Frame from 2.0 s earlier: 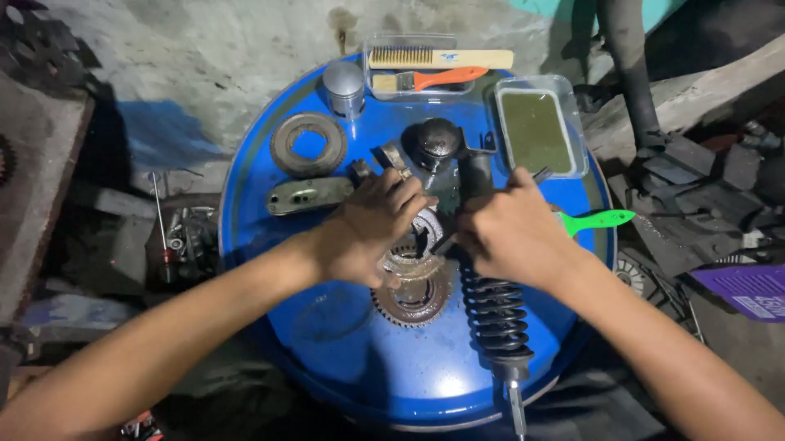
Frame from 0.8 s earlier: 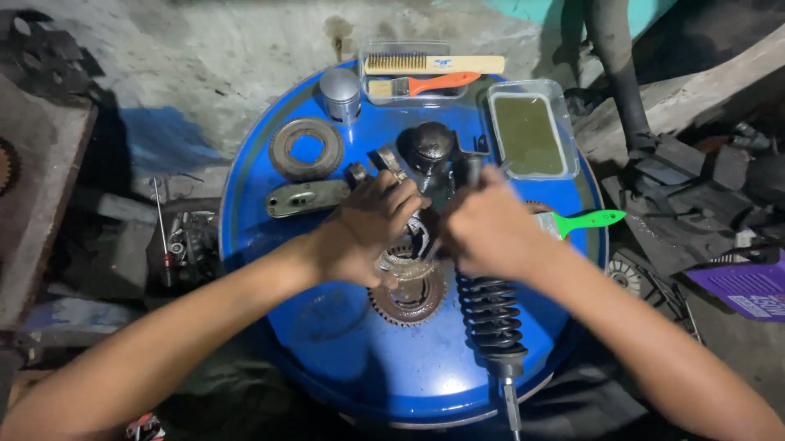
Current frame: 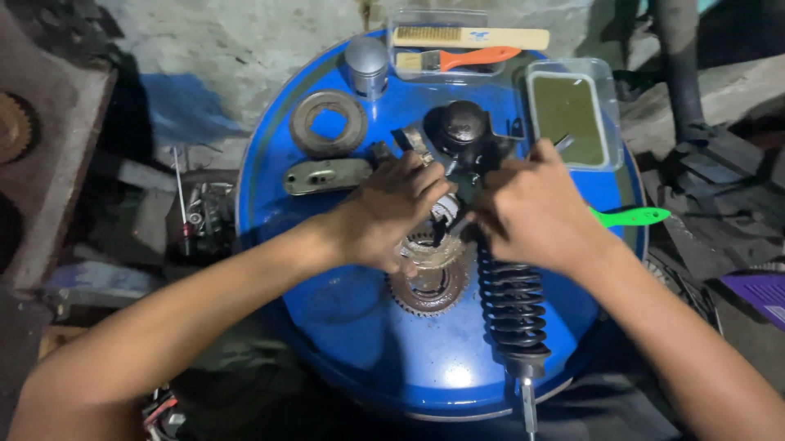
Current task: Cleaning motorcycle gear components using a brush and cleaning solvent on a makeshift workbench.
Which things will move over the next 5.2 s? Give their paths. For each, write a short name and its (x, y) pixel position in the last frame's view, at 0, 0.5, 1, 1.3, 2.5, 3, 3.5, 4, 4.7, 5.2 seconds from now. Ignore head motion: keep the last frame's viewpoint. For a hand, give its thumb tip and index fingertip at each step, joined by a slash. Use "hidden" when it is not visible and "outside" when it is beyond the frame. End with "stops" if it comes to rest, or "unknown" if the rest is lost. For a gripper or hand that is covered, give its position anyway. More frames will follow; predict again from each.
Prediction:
thin black scrubbing brush: (507, 189) (482, 219) (511, 189) (507, 191) (497, 208) (506, 189) (491, 208) (517, 173) (519, 200) (486, 238)
right hand: (482, 217)/(495, 217) (455, 256)/(468, 254) (482, 218)/(499, 219) (470, 224)/(485, 227) (457, 241)/(477, 241) (470, 215)/(487, 216) (453, 238)/(470, 242) (482, 204)/(500, 206) (500, 232)/(508, 230) (460, 266)/(463, 258)

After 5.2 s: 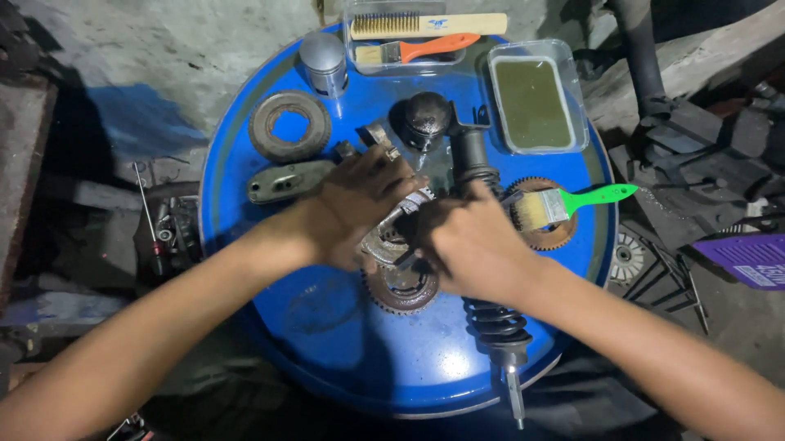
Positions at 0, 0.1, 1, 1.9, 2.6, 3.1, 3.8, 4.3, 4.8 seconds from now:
thin black scrubbing brush: (457, 229) (486, 213) (446, 230) (473, 205) (478, 196) (431, 233) (465, 209) (469, 195) (452, 211)
left hand: (374, 287)/(413, 183) (364, 282)/(415, 188) (369, 274)/(413, 188) (367, 273)/(412, 186) (367, 278)/(412, 187) (366, 275)/(411, 189) (365, 273)/(411, 185) (362, 276)/(412, 185) (378, 292)/(417, 181)
right hand: (434, 260)/(436, 251) (465, 251)/(466, 232) (428, 267)/(426, 255) (466, 247)/(463, 240) (461, 230)/(472, 234) (429, 262)/(427, 267) (455, 249)/(453, 250) (456, 228)/(456, 227) (438, 245)/(441, 247)

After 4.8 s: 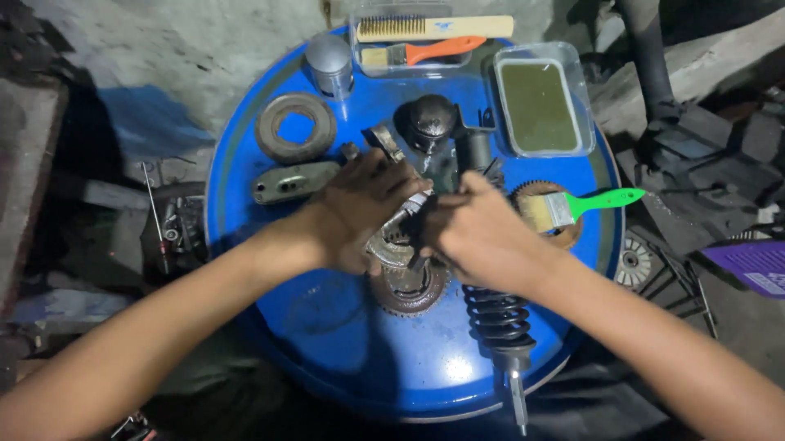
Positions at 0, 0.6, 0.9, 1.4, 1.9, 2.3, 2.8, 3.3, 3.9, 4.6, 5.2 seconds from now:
thin black scrubbing brush: (454, 214) (457, 197) (458, 196) (477, 170) (461, 202) (457, 200) (479, 175) (450, 209) (441, 229) (469, 212) (453, 245)
left hand: (379, 295)/(418, 185) (368, 283)/(417, 184) (361, 283)/(414, 185) (369, 282)/(417, 183) (365, 281)/(411, 185) (366, 280)/(414, 184) (368, 284)/(420, 185) (383, 298)/(415, 184) (367, 281)/(415, 189) (368, 281)/(416, 188) (394, 298)/(419, 183)
right hand: (439, 248)/(442, 250) (424, 228)/(440, 231) (424, 230)/(445, 233) (462, 210)/(471, 207) (441, 242)/(451, 243) (432, 237)/(448, 237) (444, 209)/(463, 211) (430, 253)/(444, 251) (434, 246)/(449, 250) (467, 256)/(468, 244) (423, 262)/(432, 260)

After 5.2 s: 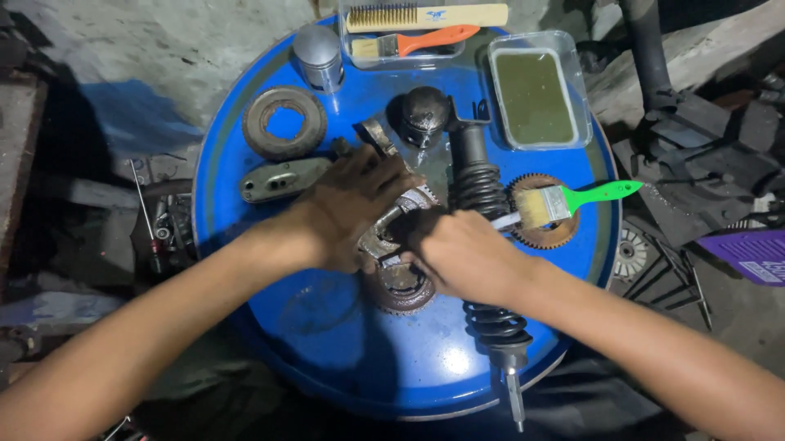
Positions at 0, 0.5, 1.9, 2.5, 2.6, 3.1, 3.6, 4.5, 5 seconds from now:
thin black scrubbing brush: (450, 240) (485, 219) (482, 202) (487, 186) (464, 211) (481, 165) (443, 191) (450, 188) (457, 188)
left hand: (389, 295)/(414, 177) (359, 280)/(408, 181) (364, 279)/(407, 183) (363, 279)/(408, 181) (363, 280)/(409, 179) (363, 279)/(409, 179) (360, 274)/(408, 179) (353, 274)/(406, 178) (361, 280)/(411, 177)
right hand: (419, 258)/(428, 255) (466, 256)/(466, 242) (476, 245)/(477, 238) (482, 230)/(481, 221) (460, 259)/(457, 248) (460, 206)/(468, 202) (444, 251)/(445, 242) (440, 231)/(444, 231) (443, 230)/(448, 228)

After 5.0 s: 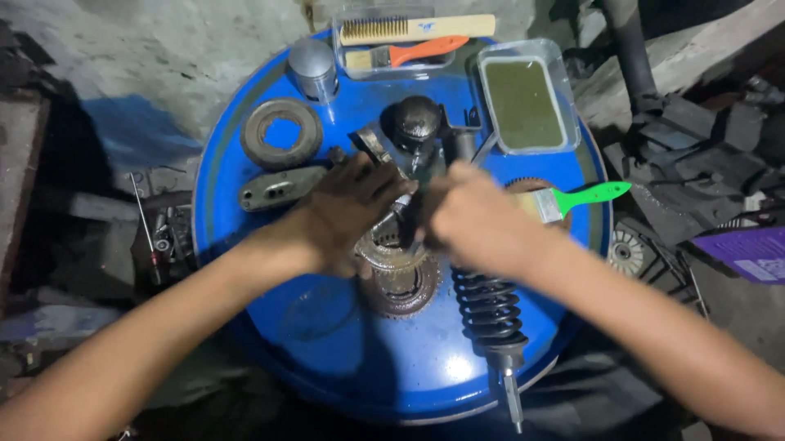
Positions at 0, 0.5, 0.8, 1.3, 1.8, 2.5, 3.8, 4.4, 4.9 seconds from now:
thin black scrubbing brush: (453, 195) (462, 174) (463, 167) (443, 213) (471, 182) (461, 208) (594, 113) (472, 191) (463, 211)
left hand: (360, 286)/(408, 185) (360, 282)/(408, 187) (359, 289)/(406, 189) (361, 290)/(405, 188) (361, 291)/(406, 187) (365, 279)/(407, 189) (398, 302)/(415, 192) (361, 282)/(392, 171) (361, 279)/(395, 176)
right hand: (439, 236)/(444, 234) (453, 216)/(456, 208) (453, 210)/(457, 204) (433, 260)/(438, 253) (455, 218)/(458, 216) (451, 252)/(453, 246) (571, 121)/(590, 120) (463, 229)/(462, 236) (461, 241)/(457, 250)

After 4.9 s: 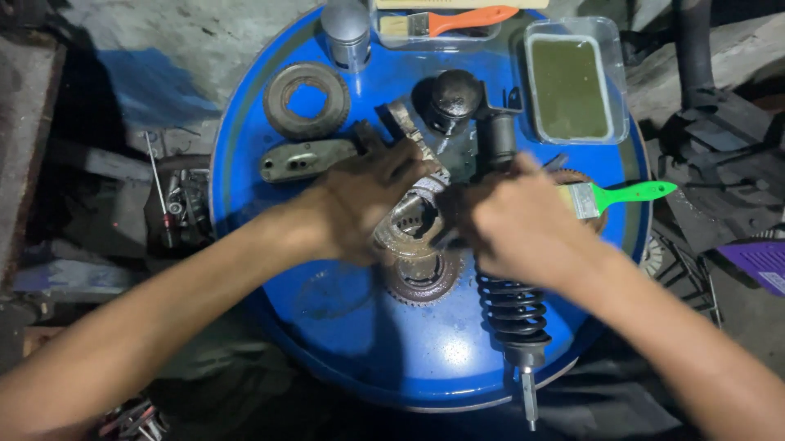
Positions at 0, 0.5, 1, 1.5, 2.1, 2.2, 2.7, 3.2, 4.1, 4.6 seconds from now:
thin black scrubbing brush: (498, 201) (509, 183) (478, 211) (511, 189) (490, 190) (503, 172) (474, 201) (506, 174) (481, 197) (504, 183)
left hand: (382, 264)/(426, 157) (403, 278)/(437, 162) (399, 270)/(438, 164) (398, 270)/(433, 170) (398, 270)/(434, 176) (396, 269)/(433, 172) (400, 266)/(435, 171) (394, 272)/(430, 168) (394, 273)/(430, 175) (397, 270)/(432, 169)
right hand: (492, 232)/(488, 241) (476, 221)/(485, 218) (460, 260)/(455, 252) (494, 231)/(499, 220) (442, 226)/(467, 226) (465, 207)/(484, 203) (438, 241)/(453, 237) (477, 207)/(489, 201) (461, 241)/(473, 237) (465, 218)/(483, 214)

